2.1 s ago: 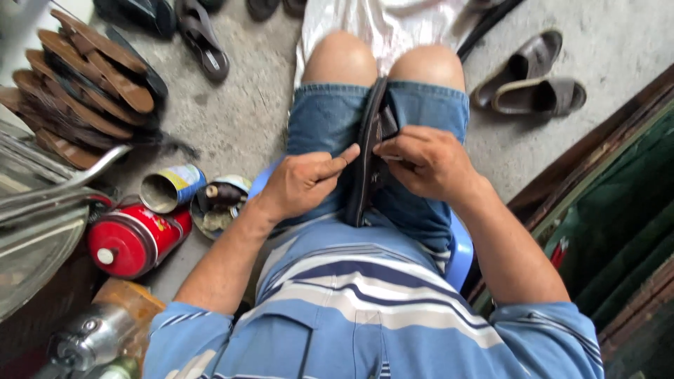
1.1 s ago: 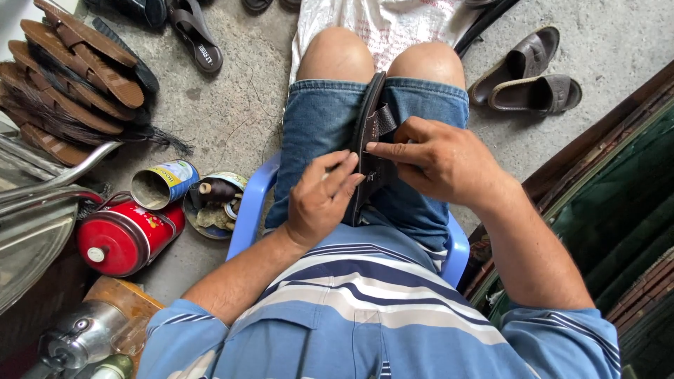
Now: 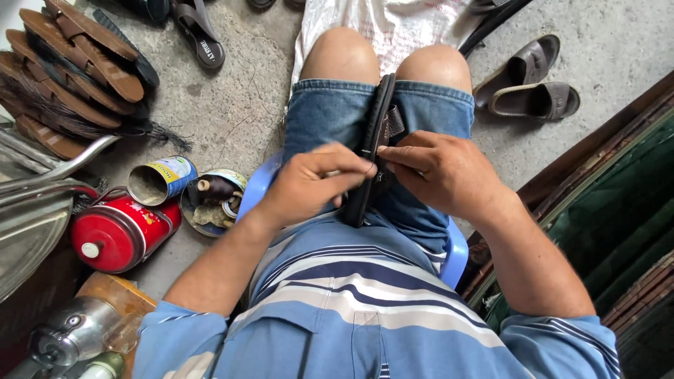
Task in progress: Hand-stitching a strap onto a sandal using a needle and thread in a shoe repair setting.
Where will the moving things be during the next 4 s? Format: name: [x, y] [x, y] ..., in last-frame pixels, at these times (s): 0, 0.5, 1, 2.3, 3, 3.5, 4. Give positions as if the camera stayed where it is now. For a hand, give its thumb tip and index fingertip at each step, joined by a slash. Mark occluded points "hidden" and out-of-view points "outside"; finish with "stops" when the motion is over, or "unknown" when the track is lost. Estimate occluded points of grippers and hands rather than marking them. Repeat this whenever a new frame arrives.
stitching needle (hooked awl): hidden hidden [406, 165] [411, 149] hidden hidden hidden
thin dark thread: hidden hidden hidden [452, 78] [445, 75] [444, 79] [438, 76]
left hand: [356, 174]/[365, 166] [347, 166]/[386, 145] [383, 164]/[385, 155] [330, 222]/[329, 215] [257, 109]/[261, 111] [368, 176]/[362, 152] [368, 176]/[367, 152]
right hand: [392, 165]/[381, 154] [412, 179]/[386, 159] [412, 184]/[404, 129] [395, 154]/[390, 145] [410, 158]/[386, 139] [409, 158]/[376, 144] [391, 151]/[377, 146]

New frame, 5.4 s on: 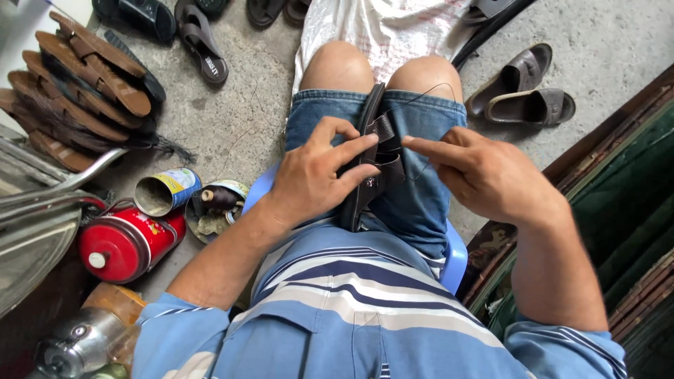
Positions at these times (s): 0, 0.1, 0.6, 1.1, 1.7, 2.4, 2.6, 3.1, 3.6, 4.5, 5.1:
stitching needle (hooked awl): [413, 160] [405, 161] [369, 163] hidden hidden [367, 149] hidden hidden hidden hidden [419, 155]
thin dark thread: [430, 89] [432, 87] [430, 88] hidden hidden hidden hidden hidden hidden hidden [403, 144]
left hand: [373, 172]/[373, 141] [379, 169]/[379, 144] [355, 179]/[358, 175] [339, 171]/[342, 149] [344, 198]/[344, 145] [304, 137]/[311, 123] [355, 175]/[351, 147] [362, 176]/[362, 154] [361, 181]/[364, 160] [363, 156]/[379, 131] [390, 156]/[392, 135]
right hand: [437, 167]/[409, 136] [433, 165]/[403, 138] [374, 165]/[380, 159] [585, 73]/[611, 54] [381, 151]/[374, 142] [393, 155]/[372, 142] [397, 154]/[368, 142] [396, 167]/[372, 148] [384, 160]/[375, 155] [392, 160]/[375, 143] [441, 158]/[418, 131]

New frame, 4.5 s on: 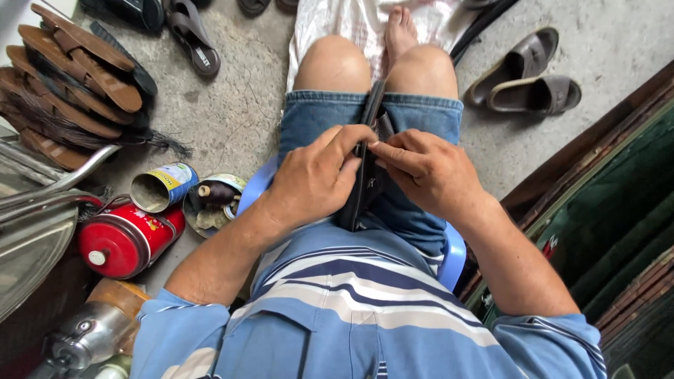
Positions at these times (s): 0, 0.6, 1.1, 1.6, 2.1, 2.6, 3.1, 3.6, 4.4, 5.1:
stitching needle (hooked awl): hidden [414, 162] hidden hidden hidden [397, 155] hidden hidden [365, 152] [396, 153]
thin dark thread: hidden [398, 150] hidden hidden hidden hidden hidden hidden [347, 168] [375, 159]
left hand: [357, 163]/[373, 137] [384, 163]/[387, 141] [366, 173]/[365, 167] [353, 179]/[358, 167] [326, 230]/[339, 236] [338, 164]/[338, 164] [353, 160]/[350, 135] [365, 172]/[366, 152] [322, 186]/[325, 180] [345, 163]/[378, 139]
right hand: [388, 165]/[369, 148] [437, 165]/[413, 137] [383, 171]/[381, 170] [650, 66]/[642, 69] [383, 150]/[379, 143] [383, 162]/[378, 146] [402, 150]/[378, 138] [402, 158]/[375, 143] [390, 162]/[376, 153] [410, 167]/[386, 144]

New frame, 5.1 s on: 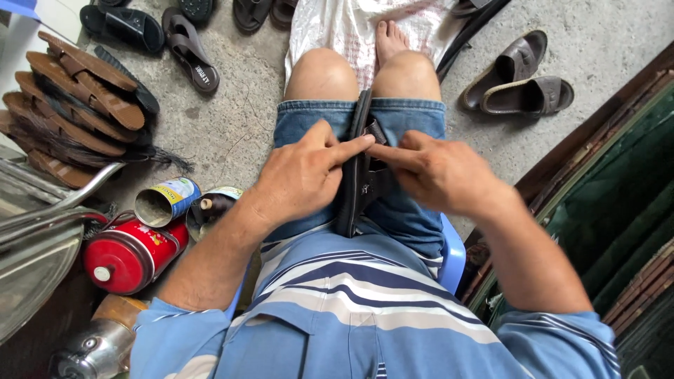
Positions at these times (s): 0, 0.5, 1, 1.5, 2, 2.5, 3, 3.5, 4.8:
stitching needle (hooked awl): [386, 154] [407, 154] [370, 165] [378, 154] [387, 141] [373, 144] [361, 146] hidden hidden
thin dark thread: [366, 160] [386, 153] [356, 163] [344, 155] [328, 146] hidden hidden hidden hidden
left hand: [336, 166]/[368, 142] [369, 155]/[373, 147] [353, 176]/[356, 172] [323, 164]/[331, 141] [346, 190]/[344, 143] [292, 151]/[310, 129] [358, 179]/[350, 140] [356, 174]/[350, 148] [345, 153]/[350, 140]
right hand: [401, 168]/[377, 146] [418, 167]/[399, 127] [367, 169]/[371, 158] [433, 124]/[432, 124] [370, 135]/[363, 129] [375, 167]/[374, 148] [386, 150]/[366, 138] [393, 161]/[365, 142] [376, 153]/[367, 141]

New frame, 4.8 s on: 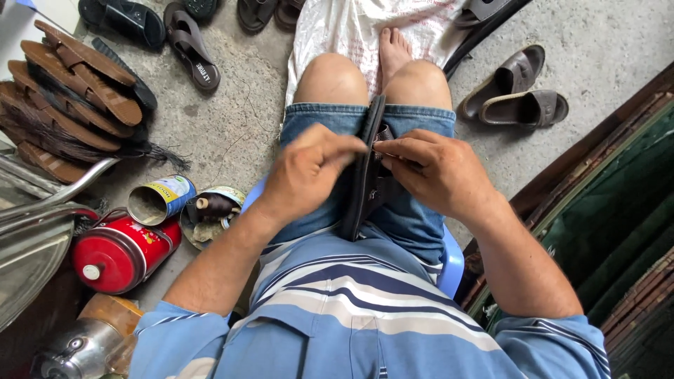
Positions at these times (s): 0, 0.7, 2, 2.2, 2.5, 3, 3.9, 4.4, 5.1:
stitching needle (hooked awl): hidden hidden hidden [381, 165] [431, 151] [384, 160] [418, 142] hidden hidden
thin dark thread: hidden [399, 142] hidden hidden hidden [366, 157] hidden hidden hidden
left hand: [355, 158]/[361, 144] [382, 166]/[383, 134] [367, 151]/[371, 144] [362, 172]/[365, 167] [360, 173]/[363, 169] [366, 173]/[368, 168] [319, 214]/[333, 212] [347, 169]/[355, 132] [360, 193]/[351, 158]
right hand: [386, 158]/[378, 146] [441, 159]/[415, 131] [392, 149]/[389, 154] [377, 168]/[383, 161] [434, 146]/[431, 140] [384, 159]/[387, 152] [395, 137]/[387, 131] [389, 152]/[378, 146] [395, 191]/[386, 182]

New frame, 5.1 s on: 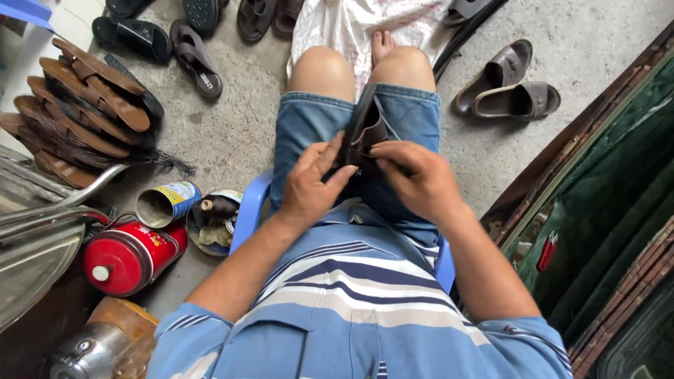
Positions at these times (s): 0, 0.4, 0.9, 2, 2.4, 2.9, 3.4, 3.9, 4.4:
dark brown two-strap sandal: [363, 140] [358, 141] [356, 136] [353, 131] stops
thin dark thread: hidden hidden hidden hidden [344, 156] [377, 131] [411, 105] hidden hidden
left hand: [351, 171]/[340, 136] [257, 132]/[251, 125] [343, 157]/[337, 138] [312, 152]/[318, 146] [339, 139]/[342, 115] [362, 139]/[368, 110] [348, 149]/[350, 143] [334, 152]/[342, 139] [323, 147]/[329, 139]
right hand: [383, 163]/[373, 153] [389, 158]/[370, 136] [377, 149]/[354, 135] [371, 140]/[356, 126] [369, 142]/[355, 125] [419, 140]/[391, 115] [364, 142]/[366, 146] [499, 73]/[516, 61] [364, 118]/[352, 111]

